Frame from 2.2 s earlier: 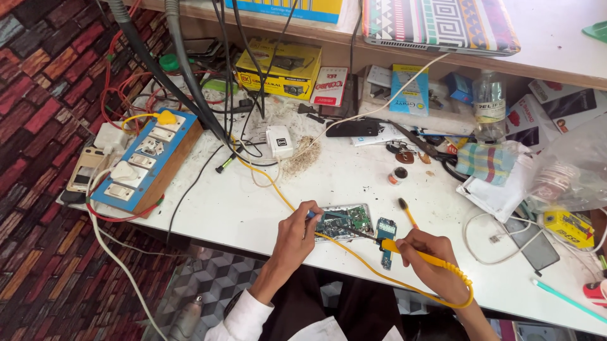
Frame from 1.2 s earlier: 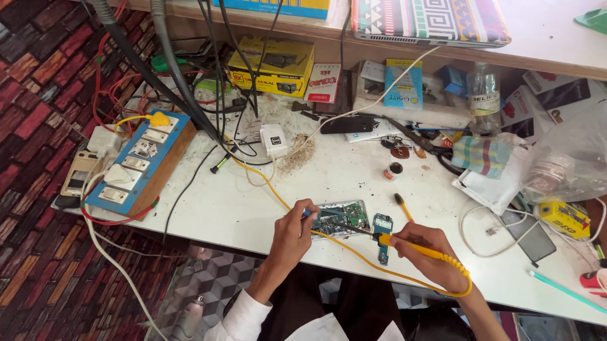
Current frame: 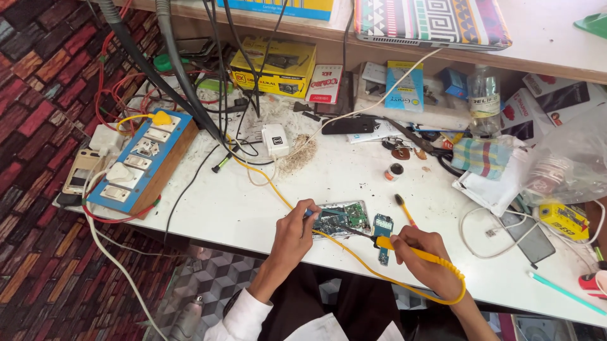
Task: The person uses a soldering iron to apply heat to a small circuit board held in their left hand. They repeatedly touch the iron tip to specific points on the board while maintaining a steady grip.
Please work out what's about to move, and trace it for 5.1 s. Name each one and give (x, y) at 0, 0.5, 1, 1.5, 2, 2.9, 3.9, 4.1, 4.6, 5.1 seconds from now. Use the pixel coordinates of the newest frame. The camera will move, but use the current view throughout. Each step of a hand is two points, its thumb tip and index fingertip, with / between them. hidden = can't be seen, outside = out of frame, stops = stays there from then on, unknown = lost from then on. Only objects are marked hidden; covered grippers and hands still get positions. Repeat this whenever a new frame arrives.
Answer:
yellow soldering iron: (390, 243) (389, 245) (388, 245) (389, 244) (380, 254) (367, 267) (368, 266) (365, 269) (369, 265) (369, 264)
right hand: (393, 239)/(402, 256) (390, 244)/(396, 254) (390, 246)/(393, 253) (394, 242)/(401, 257) (383, 255)/(385, 258) (369, 268)/(374, 272) (367, 267)/(374, 272) (362, 277)/(367, 275) (371, 263)/(377, 268) (366, 267)/(370, 267)

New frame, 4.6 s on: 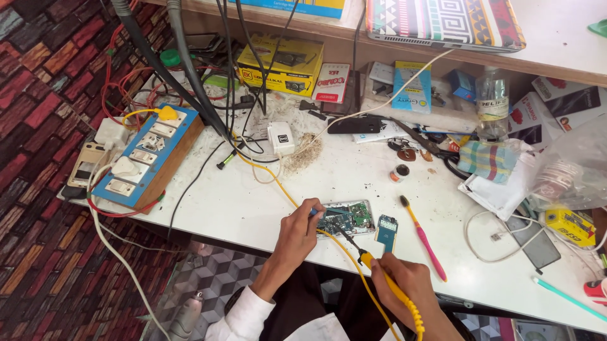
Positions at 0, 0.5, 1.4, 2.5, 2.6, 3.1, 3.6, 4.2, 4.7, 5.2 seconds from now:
yellow soldering iron: (373, 265) (373, 264) (392, 248) (392, 245) (391, 246) (391, 245) (394, 245) (394, 245) (391, 246) (397, 242)
right hand: (374, 263)/(381, 268) (370, 267)/(374, 267) (396, 245)/(401, 256) (396, 243)/(403, 258) (392, 248)/(396, 255) (394, 245)/(401, 258) (399, 245)/(401, 251) (395, 249)/(398, 251) (392, 250)/(394, 251) (400, 246)/(400, 244)

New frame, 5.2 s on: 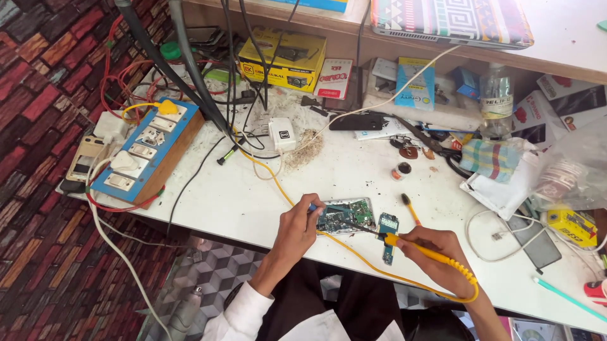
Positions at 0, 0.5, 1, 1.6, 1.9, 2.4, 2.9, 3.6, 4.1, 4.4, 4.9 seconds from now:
right hand: (401, 245)/(401, 244) (400, 245)/(400, 244) (396, 244)/(397, 247) (396, 244)/(397, 248) (402, 241)/(403, 245) (405, 239)/(406, 243) (406, 243)/(408, 237) (410, 238)/(412, 245) (417, 235)/(417, 244) stops

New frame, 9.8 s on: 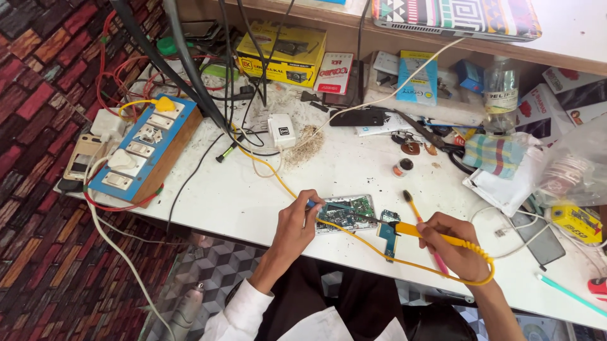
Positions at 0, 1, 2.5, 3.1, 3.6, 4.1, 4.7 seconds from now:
right hand: (421, 228)/(423, 238) (416, 225)/(419, 243) (413, 230)/(418, 242) (411, 232)/(415, 243) (408, 238)/(413, 244) (413, 229)/(419, 243) (409, 237)/(411, 244)

